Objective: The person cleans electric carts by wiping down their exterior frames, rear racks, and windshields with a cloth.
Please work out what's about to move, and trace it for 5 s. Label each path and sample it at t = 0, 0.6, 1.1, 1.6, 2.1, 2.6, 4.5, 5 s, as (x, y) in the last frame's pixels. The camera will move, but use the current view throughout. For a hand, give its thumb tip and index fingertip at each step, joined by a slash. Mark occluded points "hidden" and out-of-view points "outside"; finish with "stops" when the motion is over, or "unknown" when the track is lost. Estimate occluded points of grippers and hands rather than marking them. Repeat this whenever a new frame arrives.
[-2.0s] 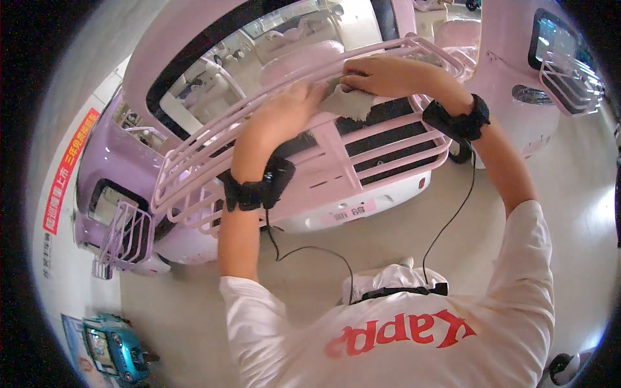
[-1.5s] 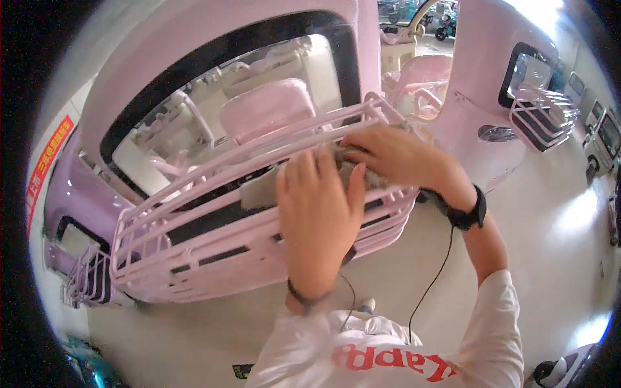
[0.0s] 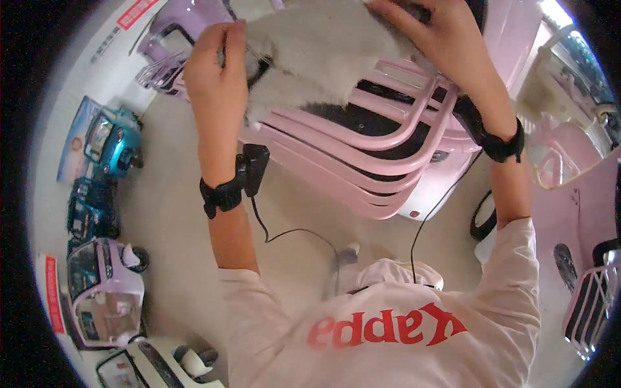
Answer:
gray cleaning cloth: (315, 53) (327, 52) (347, 53) (374, 119) (386, 107) (343, 95) (299, 155) (347, 121)
left hand: (240, 30)/(236, 31) outside/(264, 1) (310, 12)/outside (296, 101)/(311, 74) (322, 129)/(324, 102) (268, 101)/(271, 80) (283, 170)/(280, 148) (342, 162)/(350, 133)
right hand: (390, 23)/(390, 24) (398, 27)/(390, 13) outside (492, 122)/(473, 101) (349, 156)/(336, 113) (295, 123)/(283, 87) (310, 214)/(310, 199) (341, 180)/(350, 154)

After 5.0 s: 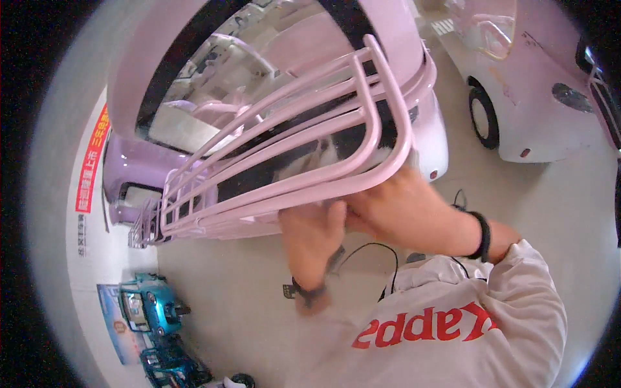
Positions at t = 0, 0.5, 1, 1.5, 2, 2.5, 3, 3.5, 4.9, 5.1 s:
gray cleaning cloth: (315, 160) (408, 138) (406, 149) (331, 214) (334, 205) (377, 201) (341, 201) (341, 203) (371, 222) (355, 224)
left hand: (341, 196)/(327, 167) (428, 144)/(396, 95) (404, 179)/(388, 137) (294, 240)/(290, 219) (327, 207)/(314, 190) (424, 204)/(427, 185) (340, 221)/(325, 207) (340, 207)/(323, 188) (345, 248)/(345, 236) (332, 256)/(334, 244)
right hand: (352, 212)/(341, 185) (401, 114)/(381, 100) (403, 125)/(386, 106) (405, 216)/(388, 203) (373, 213)/(344, 191) (426, 167)/(417, 132) (372, 221)/(360, 201) (353, 217)/(342, 194) (442, 119)/(421, 87) (409, 194)/(399, 162)

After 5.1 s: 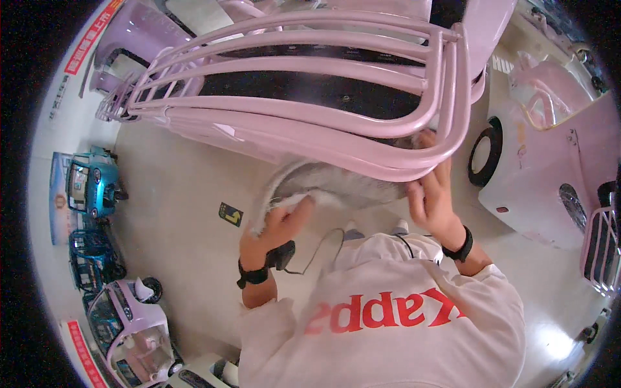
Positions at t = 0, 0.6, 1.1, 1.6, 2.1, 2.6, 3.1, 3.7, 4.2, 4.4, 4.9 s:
gray cleaning cloth: (330, 184) (280, 156) (409, 207) (442, 185) (341, 177) (353, 156) (341, 162) (339, 160) (402, 206) (437, 198) (381, 196)
left hand: (290, 204)/(298, 193) (334, 195)/(323, 159) (411, 173)/(409, 159) (428, 170)/(428, 138) (437, 159)/(429, 139) (431, 186)/(443, 164) (320, 159)/(327, 146) (320, 178)/(315, 159) (384, 179)/(382, 162) (413, 181)/(414, 161) (442, 150)/(441, 127)
right hand: (398, 184)/(407, 151) (332, 170)/(331, 145) (443, 156)/(429, 137) (452, 172)/(441, 144) (441, 115)/(428, 104) (445, 158)/(445, 136) (371, 204)/(354, 177) (331, 211)/(315, 177) (388, 194)/(376, 166) (422, 197)/(415, 178) (434, 104)/(433, 86)

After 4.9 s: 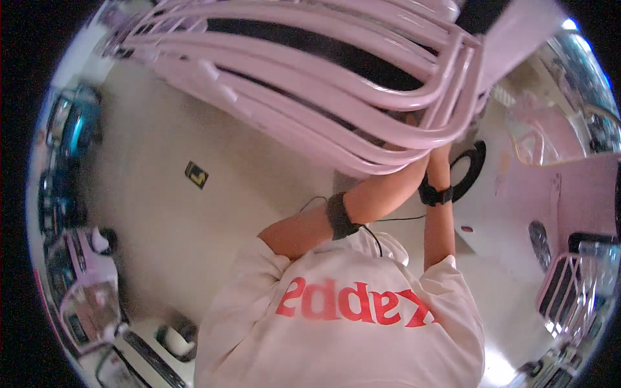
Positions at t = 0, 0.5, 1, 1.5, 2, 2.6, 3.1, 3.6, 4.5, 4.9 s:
gray cleaning cloth: (351, 182) (365, 141) (317, 125) (320, 134) (248, 85) (197, 61) (186, 74) (140, 57) (133, 57) (125, 55)
left hand: (425, 152)/(431, 129) (395, 181)/(404, 151) (320, 164)/(327, 144) (288, 161)/(294, 145) (237, 121)/(236, 103) (192, 82)/(195, 69) (185, 79)/(192, 69) (136, 64)/(136, 60) (138, 58)/(132, 55) (130, 59)/(125, 53)
right hand: (429, 106)/(433, 90) (416, 153)/(410, 132) (330, 176)/(337, 142) (323, 159)/(314, 144) (261, 117)/(247, 101) (196, 88)/(188, 66) (186, 72)/(181, 65) (150, 47)/(143, 45) (135, 56)/(132, 48) (125, 55)/(120, 54)

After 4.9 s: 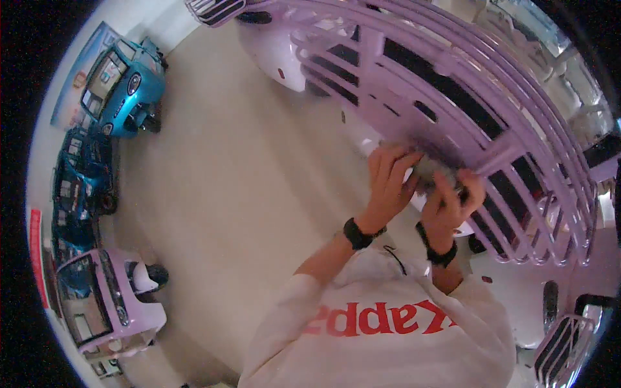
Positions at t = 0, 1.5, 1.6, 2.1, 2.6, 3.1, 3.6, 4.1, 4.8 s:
gray cleaning cloth: (429, 172) (309, 92) (309, 91) (327, 66) (356, 53) (372, 37) (377, 29) (397, 29) (422, 42)
left hand: (413, 174)/(418, 152) (333, 86)/(347, 73) (333, 89)/(348, 80) (339, 74)/(355, 65) (371, 53)/(381, 46) (369, 39)/(377, 34) (380, 29)/(390, 24) (400, 31)/(407, 32) (431, 41)/(432, 44)
right hand: (439, 183)/(436, 172) (324, 93)/(331, 78) (327, 91)/(335, 75) (328, 65)/(349, 58) (357, 52)/(371, 48) (370, 37)/(375, 35) (376, 30)/(379, 29) (398, 28)/(399, 27) (432, 45)/(432, 46)

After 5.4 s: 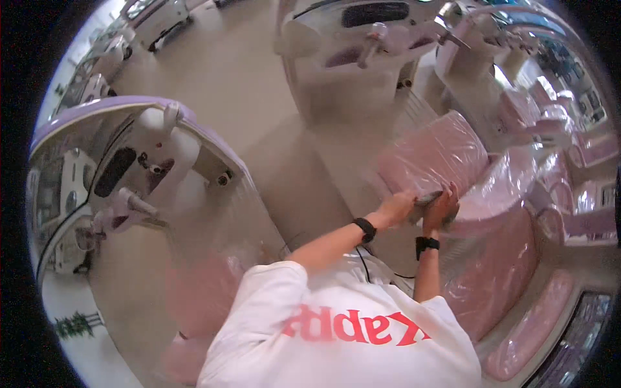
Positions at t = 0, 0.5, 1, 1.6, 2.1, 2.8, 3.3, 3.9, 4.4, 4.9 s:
gray cleaning cloth: (429, 201) (311, 50) (287, 34) (288, 36) (290, 25) (316, 17) outside outside outside outside
left hand: (413, 200)/(416, 198) (298, 62)/(298, 57) (275, 31)/(276, 26) (289, 37)/(293, 33) (288, 28)/(295, 24) (323, 3)/(325, 1) outside outside outside outside
right hand: (443, 192)/(446, 184) (327, 43)/(323, 38) (280, 52)/(274, 50) (269, 44)/(267, 41) (283, 24)/(282, 20) (298, 31)/(308, 28) (321, 9)/(326, 6) outside outside outside

